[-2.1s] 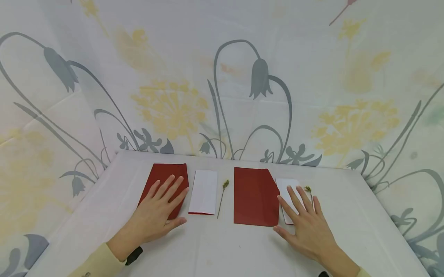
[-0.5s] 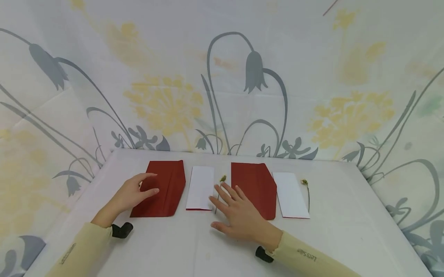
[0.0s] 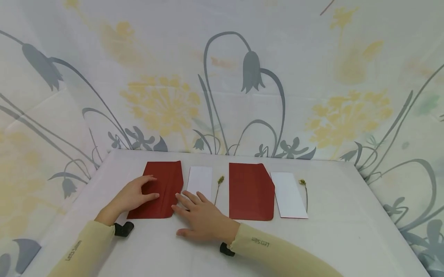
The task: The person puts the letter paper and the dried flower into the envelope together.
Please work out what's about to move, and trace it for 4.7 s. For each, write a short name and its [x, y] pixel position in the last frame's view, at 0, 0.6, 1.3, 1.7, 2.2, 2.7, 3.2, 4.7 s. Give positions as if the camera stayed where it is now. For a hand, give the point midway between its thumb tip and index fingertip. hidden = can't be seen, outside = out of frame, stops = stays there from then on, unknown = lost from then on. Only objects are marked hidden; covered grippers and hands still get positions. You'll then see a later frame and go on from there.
left hand: [160, 186] [166, 187] [165, 187] [168, 185] [169, 192] stops

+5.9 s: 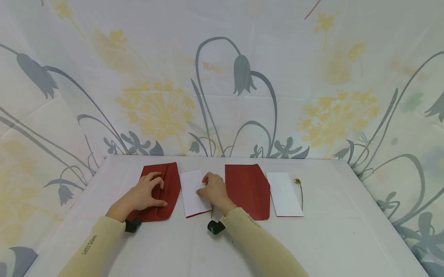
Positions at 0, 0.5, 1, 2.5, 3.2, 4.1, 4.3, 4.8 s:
folded white letter paper: [195, 193] [195, 194] [195, 191] [199, 185] [190, 187] [182, 184] [180, 183] [174, 191]
right hand: [204, 186] [203, 185] [204, 181] [208, 177] [201, 177] [194, 181] [191, 180] [185, 188]

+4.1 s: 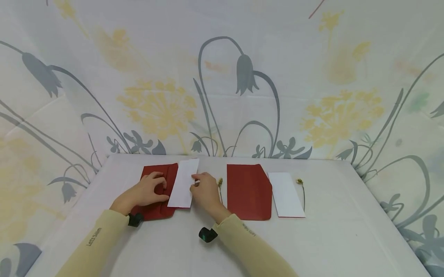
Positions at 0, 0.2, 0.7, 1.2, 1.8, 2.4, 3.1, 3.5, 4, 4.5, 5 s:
folded white letter paper: [184, 183] [182, 183] [176, 190] [173, 193] [169, 193] [166, 192] stops
right hand: [196, 180] [193, 180] [187, 188] [183, 191] [179, 191] [173, 190] [168, 187] [171, 187] [171, 188] [171, 187] [169, 184]

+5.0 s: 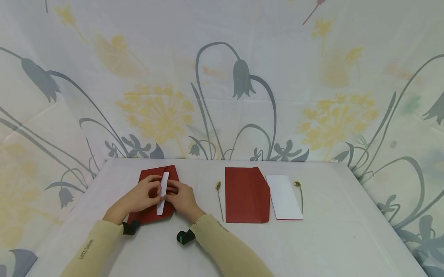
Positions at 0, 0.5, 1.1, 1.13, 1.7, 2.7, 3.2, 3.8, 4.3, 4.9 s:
right hand: [167, 188] [169, 184] [167, 183] [168, 183] [169, 185] [180, 185] [194, 184] [212, 186] [221, 190] [217, 198]

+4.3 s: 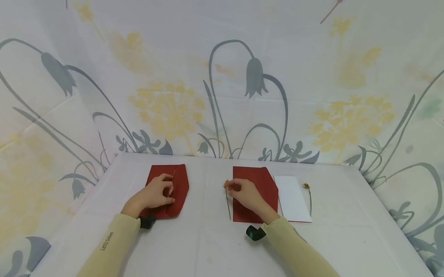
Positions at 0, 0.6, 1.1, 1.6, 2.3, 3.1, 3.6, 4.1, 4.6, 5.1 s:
dried flower with thin stem: [228, 199] [226, 198] [225, 197] [225, 198] [221, 201] [218, 202] [219, 200] [220, 204] [219, 204] [218, 198]
right hand: [228, 189] [225, 197] [225, 195] [225, 198] [223, 200] [221, 201] [220, 199] [221, 205] [222, 204] [219, 198]

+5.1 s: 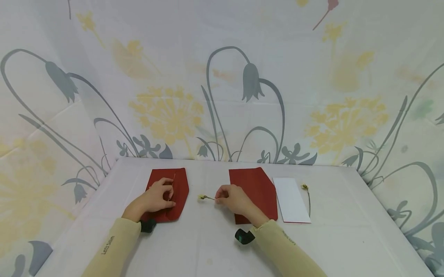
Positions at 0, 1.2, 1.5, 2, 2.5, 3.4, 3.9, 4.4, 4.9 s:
dried flower with thin stem: [217, 200] [209, 193] [205, 191] [202, 190] [193, 185] [179, 184] [177, 188] [174, 190] [172, 191]
right hand: [218, 200] [209, 194] [205, 192] [203, 190] [194, 184] [181, 182] [179, 186] [177, 187] [175, 190]

